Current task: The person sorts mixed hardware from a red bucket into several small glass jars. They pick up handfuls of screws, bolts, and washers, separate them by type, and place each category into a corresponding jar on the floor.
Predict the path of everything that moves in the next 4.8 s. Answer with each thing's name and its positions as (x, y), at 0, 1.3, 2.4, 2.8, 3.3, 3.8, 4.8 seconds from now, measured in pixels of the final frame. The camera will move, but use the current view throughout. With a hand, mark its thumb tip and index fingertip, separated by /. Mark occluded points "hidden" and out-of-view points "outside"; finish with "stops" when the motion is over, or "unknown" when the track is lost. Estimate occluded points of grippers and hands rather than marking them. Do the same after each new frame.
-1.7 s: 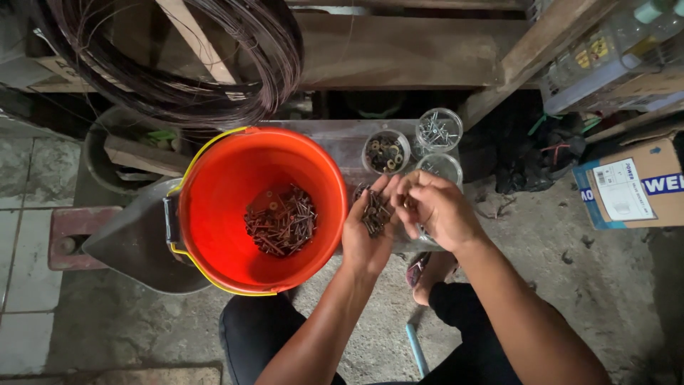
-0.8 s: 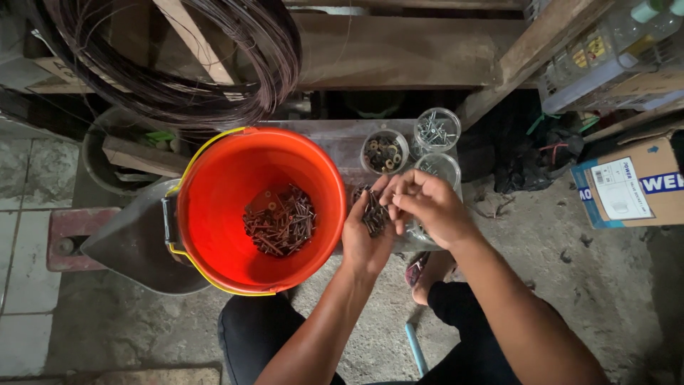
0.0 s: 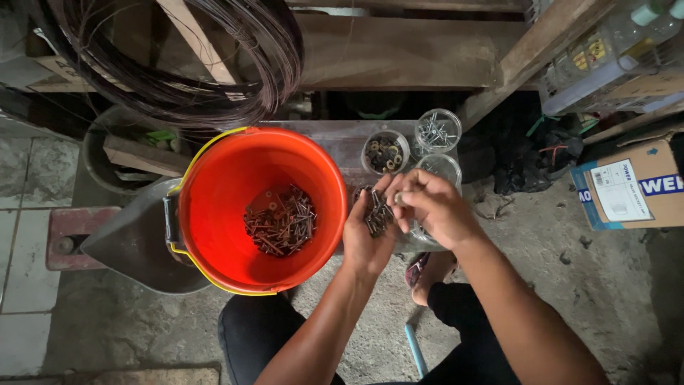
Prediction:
small bunch of brass washers: (402, 199) (407, 217) stops
right hand: (403, 196)/(405, 194) (384, 216)/(374, 205) (414, 188)/(406, 200) (380, 223)/(376, 214) (407, 189)/(401, 200) (383, 228)/(378, 219) (388, 231)/(383, 216)

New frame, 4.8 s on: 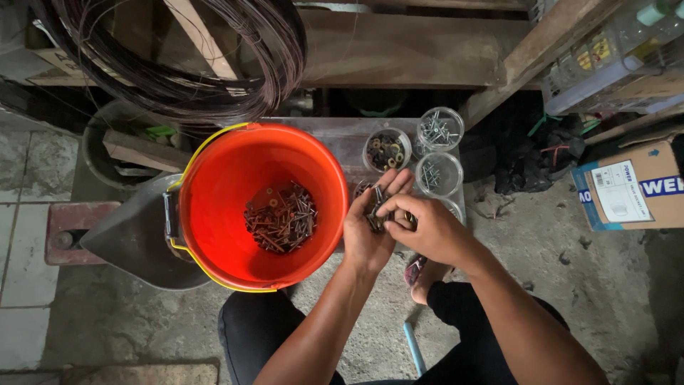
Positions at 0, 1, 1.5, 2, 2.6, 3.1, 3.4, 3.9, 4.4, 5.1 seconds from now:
handful of mixed screws: (375, 211) (376, 209) (375, 210) (377, 212) (380, 211) (381, 212) (381, 212) (381, 212) (373, 230) (387, 265)
small bunch of brass washers: (406, 219) hidden hidden hidden (410, 199) (408, 197) (407, 199) (408, 198) (410, 189) (412, 177)
left hand: (366, 192)/(391, 170) (365, 191)/(389, 170) (367, 194)/(392, 174) (368, 193)/(392, 175) (368, 193)/(391, 177) (369, 194)/(390, 181) (369, 192)/(389, 181) (367, 193)/(387, 184) (362, 208)/(384, 201) (381, 243)/(405, 245)
right hand: (390, 230)/(384, 215) (393, 221)/(391, 213) (383, 223)/(378, 214) (395, 223)/(388, 216) (412, 193)/(403, 188) (412, 191)/(404, 184) (406, 187)/(400, 186) (405, 189)/(396, 182) (417, 181)/(416, 179) (413, 166)/(395, 159)

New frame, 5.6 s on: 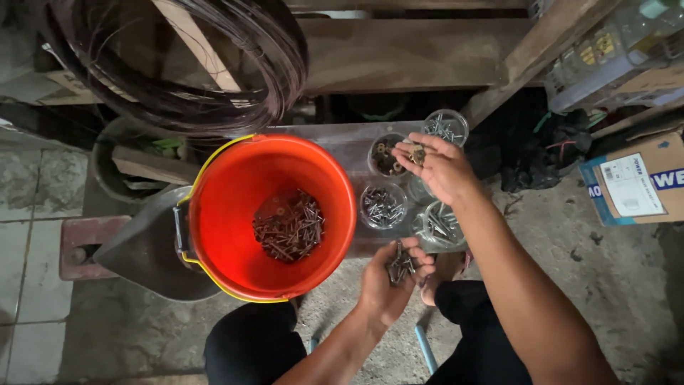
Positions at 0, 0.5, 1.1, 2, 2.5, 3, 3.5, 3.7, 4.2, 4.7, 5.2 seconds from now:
handful of mixed screws: (400, 264) (396, 255) (398, 250) (395, 260) (393, 258) (388, 249) (384, 248) (384, 245) (389, 241) (384, 242) (395, 260)
small bunch of brass washers: (417, 154) (388, 156) stops
left hand: (392, 242)/(418, 241) (389, 233)/(416, 222) (383, 218)/(410, 211) (384, 236)/(414, 225) (380, 228)/(396, 228) (374, 223)/(395, 221) (369, 205)/(400, 210) (364, 216)/(388, 212) (367, 216)/(399, 202) (367, 216)/(392, 209) (382, 234)/(407, 235)
right hand: (422, 161)/(408, 139) (407, 160)/(395, 135) (400, 231)/(396, 223) (396, 202)/(390, 195) (383, 240)/(393, 237) (399, 232)/(396, 220) (379, 253)/(374, 250) (390, 236)/(390, 232) (411, 209)/(407, 190) (420, 210)/(393, 193) (414, 161)/(408, 154)

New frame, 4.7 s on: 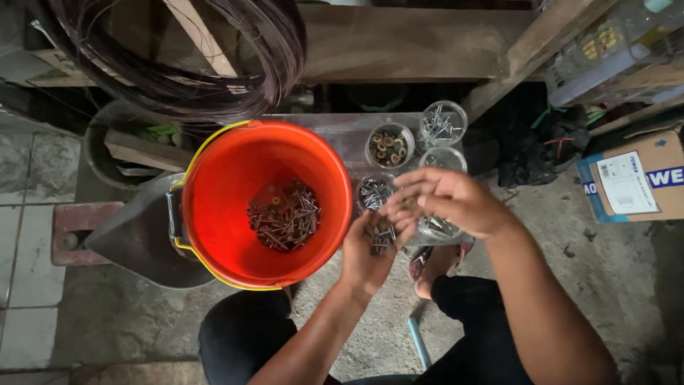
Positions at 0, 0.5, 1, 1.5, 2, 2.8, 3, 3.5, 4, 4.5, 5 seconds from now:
handful of mixed screws: (382, 234) (392, 252) (385, 241) (387, 238) (388, 232) (394, 251) (397, 259) (381, 239) stops
few long silver screws: hidden hidden hidden hidden hidden hidden hidden hidden hidden (425, 208) (406, 221)
left hand: (365, 207)/(390, 201) (379, 226)/(405, 228) (370, 213)/(402, 197) (371, 209)/(401, 191) (369, 204)/(394, 199) (383, 229)/(405, 223) (390, 235)/(413, 228) (371, 214)/(402, 196) (372, 210)/(395, 201) (360, 207)/(397, 199) (363, 202)/(395, 195)
right hand: (419, 203)/(392, 184) (414, 153)/(408, 146) (413, 197)/(404, 186) (397, 244)/(391, 235) (404, 234)/(399, 227) (415, 205)/(413, 192) (396, 204)/(390, 191) (391, 255)/(389, 254) (405, 213)/(401, 210) (395, 226)/(387, 210) (380, 226)/(383, 219)

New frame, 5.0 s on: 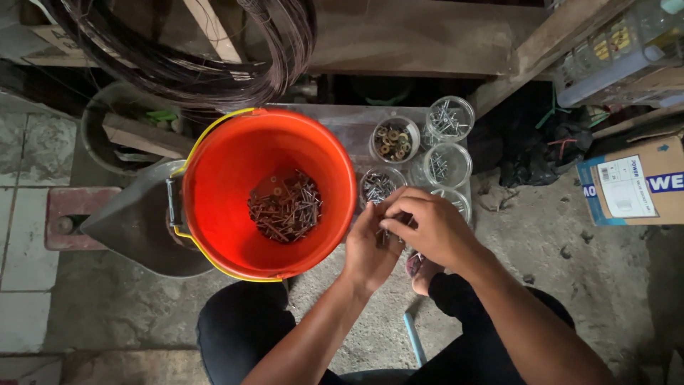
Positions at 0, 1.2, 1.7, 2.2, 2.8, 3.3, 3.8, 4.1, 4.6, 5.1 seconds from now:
few long silver screws: (409, 219) (433, 203) (476, 184) (517, 173) (537, 168) (515, 160) (526, 131) (487, 130) (465, 125) (448, 123)
left hand: (367, 199)/(399, 193) (368, 202)/(399, 191) (411, 218)/(409, 250) (393, 162)/(391, 160) (372, 182)/(383, 166) (376, 187)/(386, 150) (390, 194)/(399, 185) (435, 279)/(447, 265) (394, 283)/(404, 257) (392, 288)/(406, 258)
right hand: (383, 224)/(386, 217) (405, 208)/(390, 203) (450, 175)/(438, 171) (494, 162)/(483, 154) (555, 153)/(548, 113) (533, 144)/(521, 110) (524, 134)/(523, 103) (483, 130)/(491, 126) (476, 132)/(462, 122) (464, 131)/(460, 128)

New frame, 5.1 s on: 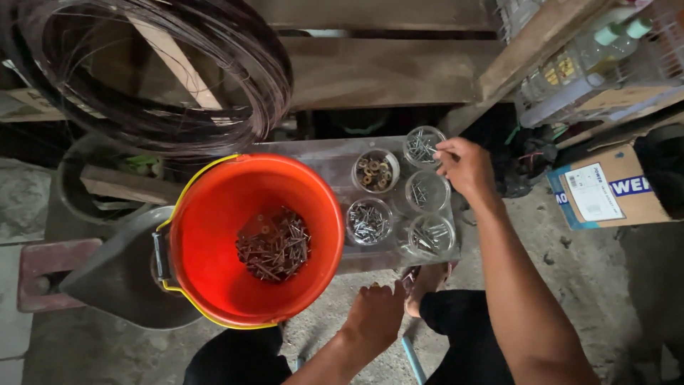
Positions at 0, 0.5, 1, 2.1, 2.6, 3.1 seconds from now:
left hand: (388, 313)/(398, 282) (394, 311)/(400, 283) (397, 310)/(411, 274) (410, 302)/(414, 290) (407, 303)/(411, 292) (412, 304)/(414, 288)
right hand: (440, 153)/(436, 151) (459, 132)/(450, 121) (340, 212)/(326, 198) (282, 265)/(284, 242) (287, 265)/(288, 250) (277, 273)/(285, 255)

